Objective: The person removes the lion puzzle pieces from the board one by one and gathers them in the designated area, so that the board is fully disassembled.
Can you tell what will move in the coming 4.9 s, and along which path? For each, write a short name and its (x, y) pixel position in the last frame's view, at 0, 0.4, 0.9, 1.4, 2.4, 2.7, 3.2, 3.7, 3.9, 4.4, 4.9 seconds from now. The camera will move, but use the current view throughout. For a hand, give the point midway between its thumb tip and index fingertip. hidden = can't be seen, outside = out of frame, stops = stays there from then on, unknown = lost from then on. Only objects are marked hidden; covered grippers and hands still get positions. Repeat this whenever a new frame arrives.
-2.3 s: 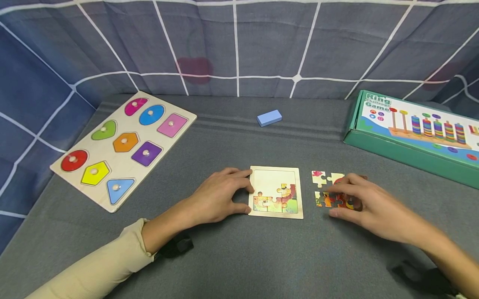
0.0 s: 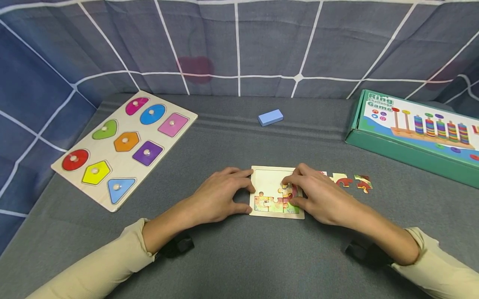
yellow and brown puzzle piece: (287, 190) (288, 190) (289, 188) (299, 191) (333, 200) (353, 202) (371, 204) stops
right hand: (285, 195) (285, 191) (288, 190) (297, 192) (331, 200) (352, 202) (370, 204) (371, 206) (369, 207) (363, 205) (327, 205)

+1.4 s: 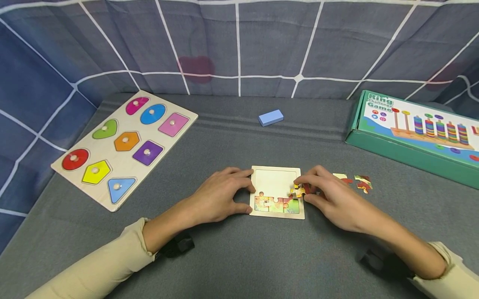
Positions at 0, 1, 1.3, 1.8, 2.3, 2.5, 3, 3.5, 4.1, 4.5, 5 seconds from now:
yellow and brown puzzle piece: (299, 191) (334, 200) (353, 202) (371, 204) stops
right hand: (297, 192) (331, 200) (352, 202) (370, 204) (371, 206) (369, 207) (363, 205) (327, 205) (274, 209) (263, 206) (262, 208)

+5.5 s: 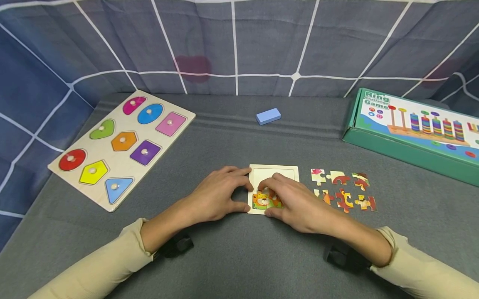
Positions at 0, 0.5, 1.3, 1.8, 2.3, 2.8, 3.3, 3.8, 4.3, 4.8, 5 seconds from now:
orange and green corner puzzle piece: (260, 200) (260, 201) (259, 200) (260, 200) (263, 202) (267, 204) (275, 208) (294, 209) (313, 213) (323, 220) (325, 221)
right hand: (260, 205) (260, 205) (258, 206) (259, 203) (262, 204) (267, 208) (273, 210) (293, 211) (310, 215) (322, 223) (324, 224)

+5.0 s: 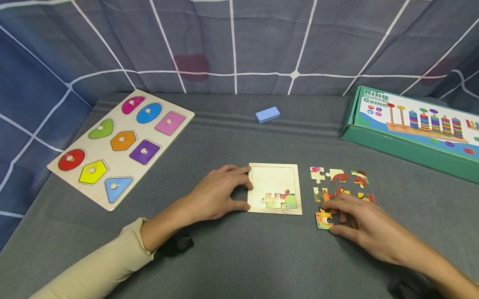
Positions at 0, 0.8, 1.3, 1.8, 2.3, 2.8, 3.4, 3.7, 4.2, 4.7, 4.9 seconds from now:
orange and green edge puzzle piece: (273, 202) (273, 202) (273, 202) (273, 202) (273, 201) (273, 201) (274, 201) (274, 200) (275, 198) (281, 199) (286, 198)
right hand: (323, 221) (324, 219) (308, 212) (280, 211) (272, 206) (272, 205) (267, 208) (266, 207) (266, 204) (273, 203) (278, 201)

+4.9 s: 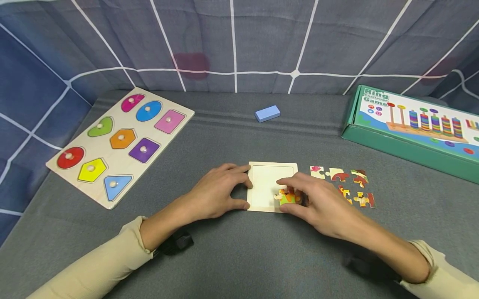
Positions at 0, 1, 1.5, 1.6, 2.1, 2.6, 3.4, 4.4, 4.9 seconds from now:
orange and green edge puzzle piece: (286, 197) (327, 208) (342, 215) (344, 217) (349, 221) (348, 221) (343, 220) stops
right hand: (278, 200) (318, 213) (333, 220) (336, 221) (341, 224) (340, 225) (328, 218) (284, 206) (282, 204)

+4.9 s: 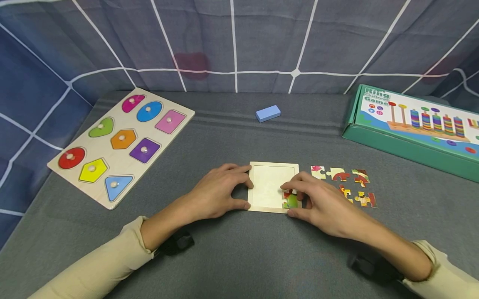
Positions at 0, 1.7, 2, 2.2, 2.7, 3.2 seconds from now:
green corner puzzle piece: (290, 200) (304, 200) (317, 204) (323, 207) (347, 215) hidden
right hand: (283, 204) (295, 206) (308, 208) (315, 212) (340, 222) unknown

